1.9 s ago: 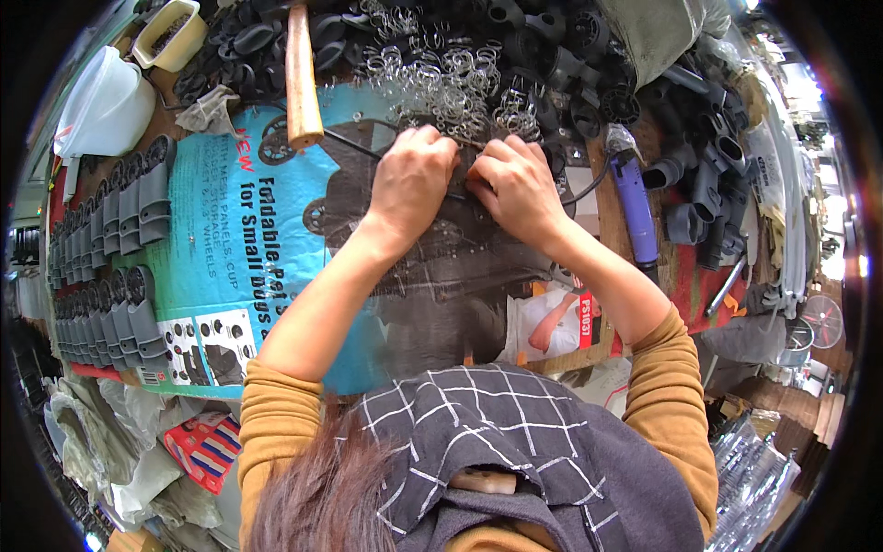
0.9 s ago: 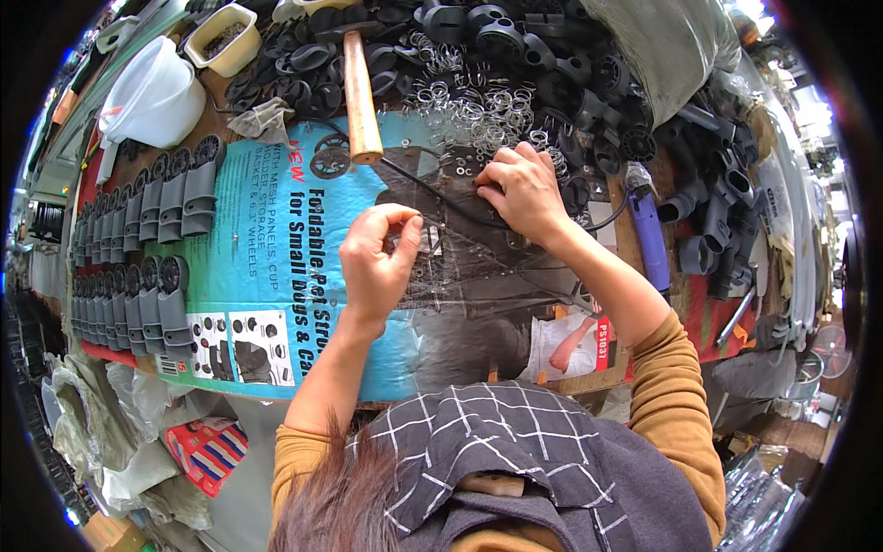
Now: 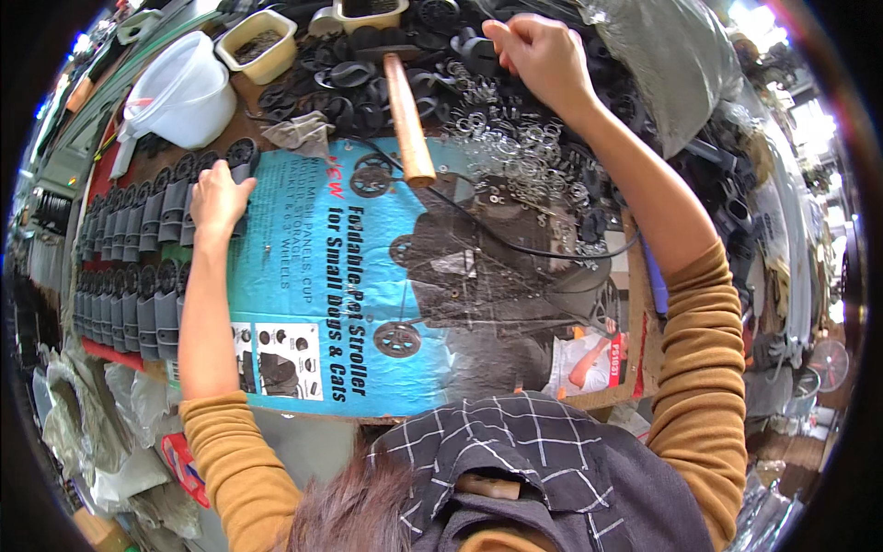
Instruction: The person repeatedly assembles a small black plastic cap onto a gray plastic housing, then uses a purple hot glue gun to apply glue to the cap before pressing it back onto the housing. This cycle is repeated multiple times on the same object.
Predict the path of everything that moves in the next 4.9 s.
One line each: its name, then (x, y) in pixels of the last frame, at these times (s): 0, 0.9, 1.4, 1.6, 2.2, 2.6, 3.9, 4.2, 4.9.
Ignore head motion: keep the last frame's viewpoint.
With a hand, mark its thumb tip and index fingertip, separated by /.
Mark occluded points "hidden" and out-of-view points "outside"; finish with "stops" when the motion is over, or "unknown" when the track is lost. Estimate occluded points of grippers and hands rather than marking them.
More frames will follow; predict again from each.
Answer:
gray plastic housing: (240, 168) (487, 340) (499, 355) (505, 352) (513, 349) (517, 358) (511, 351) (509, 347) (516, 369)
black plastic cap: hidden hidden hidden hidden (598, 151) (552, 257) (510, 295) (506, 294) (525, 320)
metal coil spring: hidden (481, 233) (493, 286) (496, 285) (502, 297) hidden hidden hidden hidden
left hand: (248, 179)/(223, 170) (488, 258)/(475, 222) (502, 331)/(469, 257) (505, 329)/(477, 260) (509, 345)/(477, 271) (547, 290)/(533, 238) (498, 319)/(483, 281) (496, 322)/(478, 287) (536, 299)/(522, 296)
right hand: (490, 34)/(504, 47) (503, 231)/(494, 215) (505, 299)/(500, 278) (502, 298)/(496, 276) (608, 144)/(598, 127) (578, 250)/(569, 221) (519, 313)/(508, 281) (516, 313)/(501, 282) (525, 333)/(539, 285)

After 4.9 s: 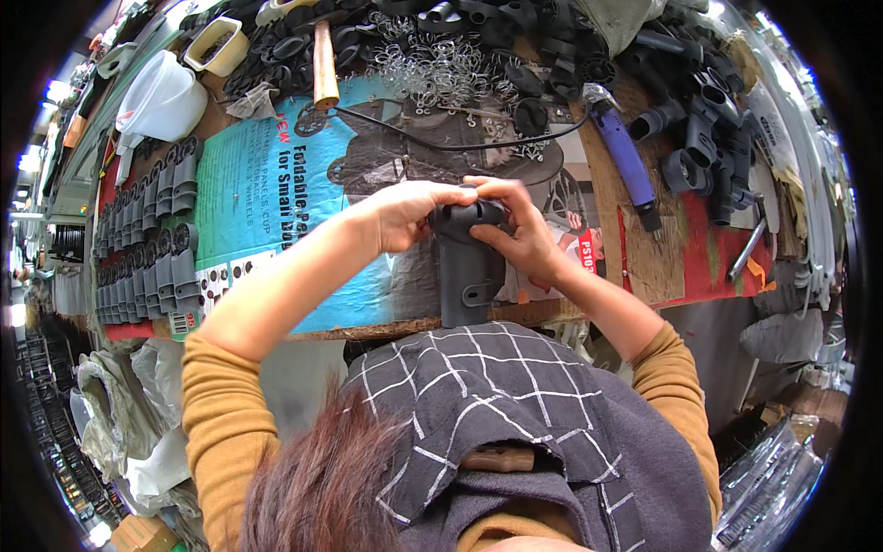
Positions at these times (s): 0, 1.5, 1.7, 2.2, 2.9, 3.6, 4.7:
gray plastic housing: (466, 273) (451, 269) (446, 269) (447, 266) stops
black plastic cap: (468, 219) (432, 221) (433, 220) (441, 214) (446, 203) stops
left hand: (472, 195)/(464, 198) (460, 233)/(430, 188) (457, 235)/(437, 194) (464, 226)/(444, 186) (472, 215)/(441, 174) (466, 209)/(453, 182) (469, 214)/(452, 172)
right hand: (470, 233)/(476, 182) (444, 203)/(441, 207) (463, 169)/(466, 166) (485, 125)/(491, 121) (474, 157)/(476, 155) (453, 194)/(464, 162) (453, 215)/(470, 205)

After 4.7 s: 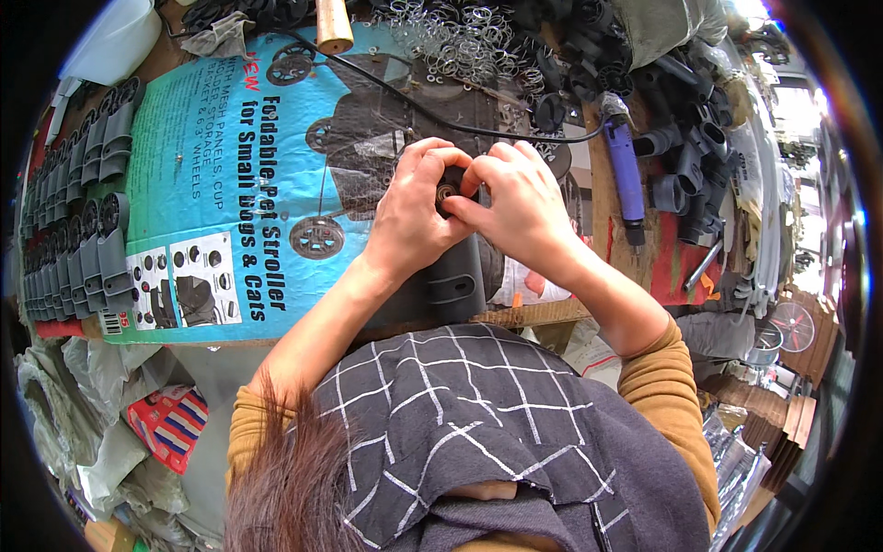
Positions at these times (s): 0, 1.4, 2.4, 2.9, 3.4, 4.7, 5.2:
purple corded electric tool: (624, 168) (650, 177) (640, 241) (617, 230) (593, 246) (575, 152) (564, 174)
left hand: (474, 208)/(466, 159) (475, 200)/(469, 186) (477, 207)/(468, 187) (469, 208)/(465, 190) (473, 210)/(464, 190) (483, 211)/(468, 162) (466, 210)/(462, 162)
right hand: (456, 206)/(476, 197) (609, 166)/(625, 144) (711, 334)/(671, 133) (688, 336)/(632, 117) (654, 367)/(622, 123) (555, 174)/(591, 156) (450, 245)/(463, 204)

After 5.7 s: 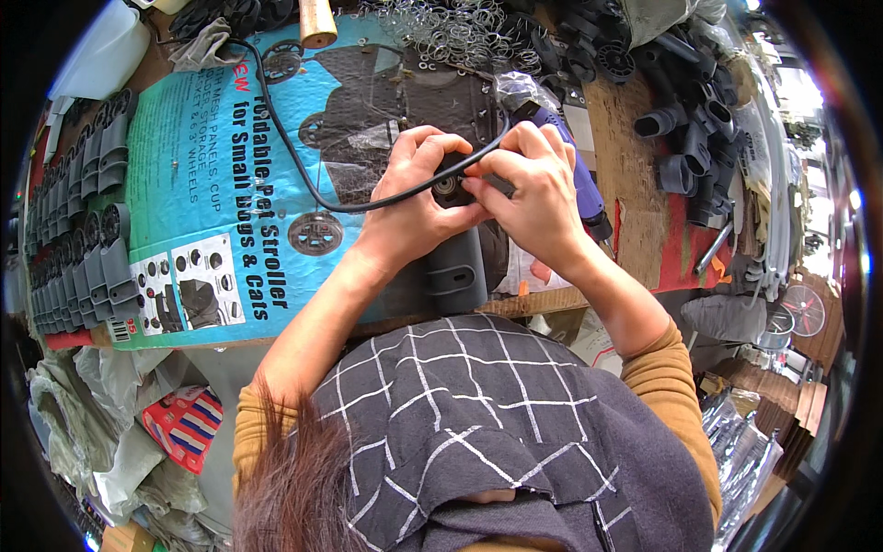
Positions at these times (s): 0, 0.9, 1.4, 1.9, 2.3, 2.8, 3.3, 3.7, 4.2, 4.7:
purple corded electric tool: (577, 171) (577, 171) (577, 171) (577, 171) (577, 171) (555, 149) (656, 166) (689, 194) (683, 195) (673, 215)
left hand: (481, 204)/(466, 149) (482, 203)/(466, 145) (487, 198)/(466, 151) (478, 196)/(466, 152) (477, 192)/(463, 155) (480, 194)/(458, 185) (479, 193)/(459, 190) (481, 193)/(465, 186) stops
right hand: (475, 183)/(481, 178) (472, 178)/(480, 168) (507, 168)/(510, 167) (476, 168)/(478, 174) (489, 205)/(501, 193) (539, 151)/(570, 132) (591, 172)/(640, 115) (769, 272)/(712, 114) (769, 267)/(699, 100) (751, 301)/(691, 110)

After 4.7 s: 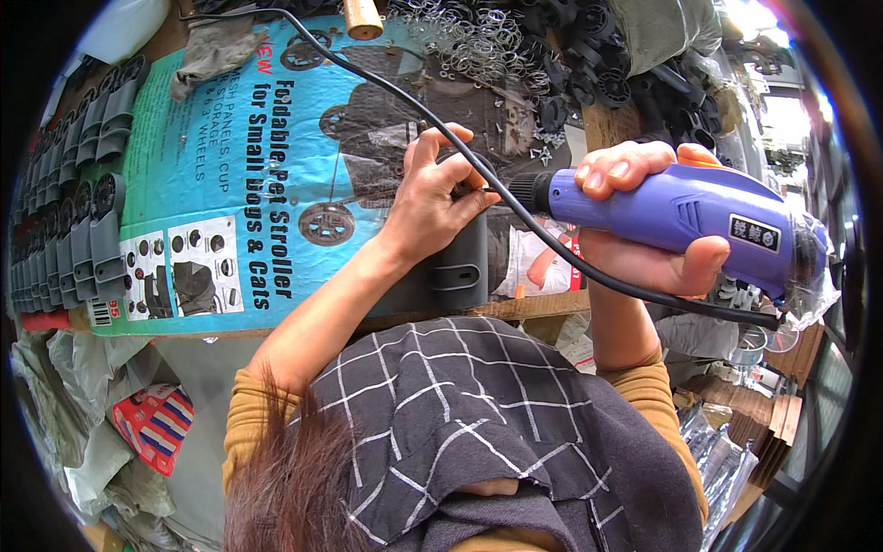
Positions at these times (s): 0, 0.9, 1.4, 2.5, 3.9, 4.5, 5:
gray plastic housing: (461, 251) (461, 252) (461, 255) (596, 136) hidden hidden hidden
gray plastic housing: (119, 108) (119, 108) (119, 108) (119, 108) (277, 204) (443, 240) (443, 240)
black plastic cap: (462, 177) (467, 178) (465, 180) (604, 83) hidden hidden hidden
purple corded electric tool: (676, 218) (663, 217) (649, 188) (621, 172) stops
metal coil spring: hidden hidden hidden hidden (539, 85) (494, 131) (484, 117)
small metal screw: (484, 190) (462, 183) (460, 185) hidden hidden hidden hidden
left hand: (485, 201)/(475, 188) (475, 195)/(475, 151) (477, 200)/(475, 154) (575, 128)/(542, 76) (295, 235)/(244, 195) (473, 132)/(470, 104) (459, 131)/(447, 97)
right hand: (736, 288)/(694, 138) (626, 276)/(605, 115) (622, 303)/(566, 104) (603, 142)/(582, 142) (549, 88)/(548, 99) (501, 116)/(496, 104) (495, 126)/(490, 111)

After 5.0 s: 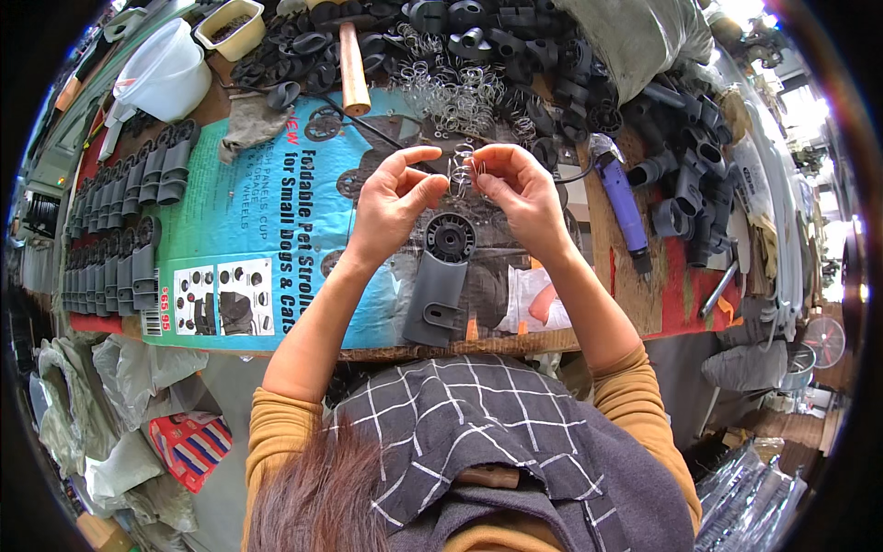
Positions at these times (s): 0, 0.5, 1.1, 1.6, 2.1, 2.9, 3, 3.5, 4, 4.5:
gray plastic housing: (440, 279) (440, 279) (468, 284) (466, 273) (466, 273) (467, 273) (467, 275) (469, 285) (472, 309) (477, 322)
black plastic cap: hidden hidden hidden hidden (567, 84) (526, 242) (523, 234) (469, 228) (466, 259) (476, 279)
metal coil spring: (462, 168) (461, 173) (462, 224) (464, 223) (464, 223) (464, 223) (464, 223) hidden hidden hidden
left hand: (446, 183)/(438, 155) (460, 174)/(448, 158) (482, 263)/(443, 200) (403, 199)/(388, 164) (396, 200)/(385, 173) (463, 267)/(440, 200) (463, 267)/(440, 201) (459, 254)/(441, 211) (457, 281)/(443, 242) (487, 261)/(457, 261)
right hand: (479, 175)/(474, 162) (464, 190)/(467, 167) (477, 234)/(474, 212) (524, 173)/(530, 163) (573, 89)/(579, 78) (528, 263)/(542, 236) (527, 255)/(541, 225) (480, 246)/(474, 214) (480, 279)/(469, 245) (486, 298)/(488, 263)

